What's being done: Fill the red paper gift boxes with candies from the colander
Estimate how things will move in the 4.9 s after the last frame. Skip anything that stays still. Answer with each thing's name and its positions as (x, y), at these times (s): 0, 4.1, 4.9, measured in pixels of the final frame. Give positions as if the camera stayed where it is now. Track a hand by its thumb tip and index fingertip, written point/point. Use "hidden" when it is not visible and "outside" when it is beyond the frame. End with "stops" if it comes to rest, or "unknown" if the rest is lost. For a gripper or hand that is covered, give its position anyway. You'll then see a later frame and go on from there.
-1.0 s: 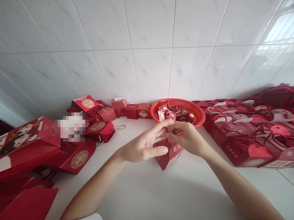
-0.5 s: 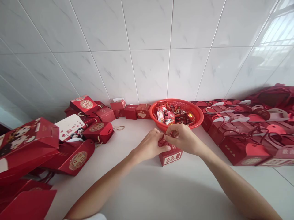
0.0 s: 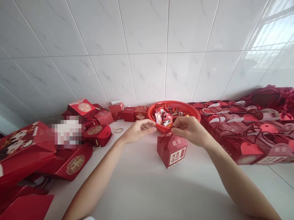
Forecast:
red gift box with gold emblem and twine handles: (98, 135) (128, 135) (159, 158)
left hand: (157, 130)/(156, 128) (121, 121)/(124, 119) (163, 135)/(165, 138)
right hand: (173, 130)/(176, 132) (177, 159)/(170, 156) (161, 160)/(165, 157)

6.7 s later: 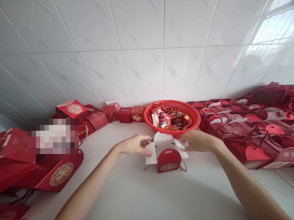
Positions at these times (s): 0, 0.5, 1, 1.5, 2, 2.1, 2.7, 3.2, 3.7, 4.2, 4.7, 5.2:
small red candy carton with gold print: hidden hidden hidden (185, 108) (185, 109) (183, 111) (187, 112) (191, 105) (193, 105) (194, 104) (197, 103) (197, 104)
pink snack packet with heart: hidden hidden hidden (168, 120) (170, 110) (169, 110) (174, 108) (170, 113) (172, 111) (174, 106) stops
left hand: (153, 156)/(156, 146) (155, 129)/(154, 130) (169, 121)/(169, 119) (169, 113)/(168, 112) (170, 106)/(169, 106) (171, 106)/(169, 106) (173, 114)/(173, 109) (168, 115)/(168, 105) (168, 113)/(168, 104) (166, 107)/(169, 103) (165, 112)/(173, 112) (164, 113)/(172, 112)
right hand: (188, 149)/(187, 147) (180, 118)/(180, 120) (176, 109)/(178, 109) (185, 104)/(187, 106) (181, 107)/(182, 107) (179, 109)/(179, 109) (184, 108)/(184, 109) (178, 109)/(181, 107) (180, 107)/(184, 107) (181, 106)/(182, 103) (183, 108)/(185, 101) (183, 110)/(184, 99)

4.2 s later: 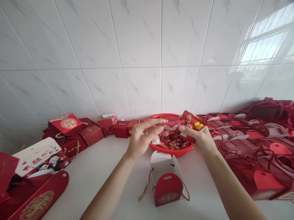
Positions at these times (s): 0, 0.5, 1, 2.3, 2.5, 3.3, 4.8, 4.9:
small red candy carton with gold print: (193, 124) (196, 123) (197, 124) (195, 126) (194, 127) (195, 130) (199, 130) (199, 130)
left hand: (163, 127)/(167, 123) (163, 132)/(171, 133) (162, 133)/(170, 134) (165, 132)/(167, 124) (164, 133)/(170, 126) (164, 134)/(168, 125) (163, 132)/(170, 130) (163, 132)/(169, 130)
right hand: (179, 126)/(181, 122) (182, 128)/(184, 120) (182, 131)/(183, 118) (180, 131)/(183, 123) (180, 131)/(181, 124) (179, 133)/(180, 116) (183, 130)/(184, 123) (183, 130)/(184, 123)

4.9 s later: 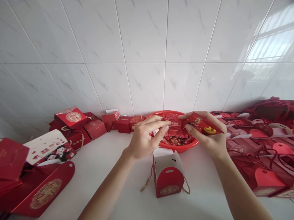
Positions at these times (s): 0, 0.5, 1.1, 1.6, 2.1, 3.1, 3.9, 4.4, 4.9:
small red candy carton with gold print: (204, 126) (204, 126) (205, 124) (201, 124) (198, 125) (192, 130) (190, 131) stops
left hand: (167, 127)/(173, 125) (168, 128)/(173, 124) (168, 129)/(171, 124) (165, 126)/(166, 135) (165, 126)/(166, 131) (161, 129)/(166, 128) (161, 128)/(166, 128) (164, 127)/(168, 127) (165, 126)/(168, 125)
right hand: (187, 126)/(188, 118) (187, 125)/(189, 118) (188, 127)/(189, 117) (184, 126)/(184, 119) (183, 126)/(183, 120) (180, 129)/(177, 120) (178, 127)/(177, 122) (178, 126)/(177, 123) (178, 125)/(179, 123)

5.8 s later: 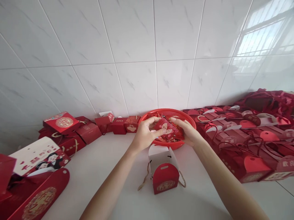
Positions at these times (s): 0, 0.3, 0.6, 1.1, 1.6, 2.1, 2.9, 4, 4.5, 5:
small red candy carton with gold print: (179, 128) (185, 121) (198, 114) (202, 112) (201, 113) (204, 112) (203, 112) (199, 114) (188, 122) (172, 133)
pink snack packet with heart: (166, 128) (175, 119) (186, 112) (189, 111) (188, 112) (190, 112) (190, 112) (187, 114) (174, 123) hidden
small red wrapped candies: hidden hidden hidden hidden hidden hidden (175, 136) (164, 126) hidden hidden
left hand: (169, 130)/(165, 122) (163, 123)/(162, 119) (167, 137)/(174, 135) (165, 129)/(163, 133) (173, 142)/(175, 137) (170, 132)/(173, 131) (174, 143)/(178, 138) (167, 117)/(171, 120) (160, 152)/(160, 153) unknown
right hand: (170, 119)/(169, 122) (173, 122)/(175, 120) (184, 114)/(186, 112) (188, 113)/(191, 111) (187, 113)/(190, 111) (190, 113)/(193, 110) (190, 112)/(192, 111) (185, 114)/(188, 112) (173, 126)/(175, 119) (163, 135)/(163, 129)

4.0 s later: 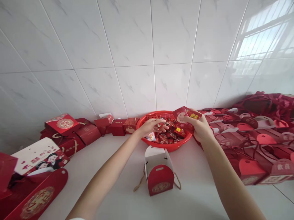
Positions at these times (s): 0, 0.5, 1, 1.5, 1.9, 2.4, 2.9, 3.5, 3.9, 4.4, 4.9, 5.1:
red gift box with gold emblem and twine handles: (159, 173) (159, 173) (161, 177) (163, 182) (162, 180) (158, 188) (157, 190) (161, 187) (160, 187) (148, 174) stops
small red candy carton with gold print: (193, 117) (182, 124) (167, 135) (161, 166) (159, 176) hidden hidden hidden hidden hidden hidden hidden
pink snack packet with heart: (181, 116) (168, 125) hidden hidden hidden hidden hidden hidden hidden hidden hidden hidden
left hand: (164, 119)/(168, 122) (155, 153)/(156, 155) unknown
right hand: (180, 116)/(183, 114) (167, 128)/(170, 122) (158, 137)/(159, 131) (151, 160)/(150, 158) (163, 160)/(166, 157) (164, 190)/(163, 171) (160, 187)/(161, 172) (167, 181)/(171, 169) (173, 172)/(176, 172) (165, 175)/(166, 182) (165, 174)/(165, 178) (164, 168)/(163, 166)

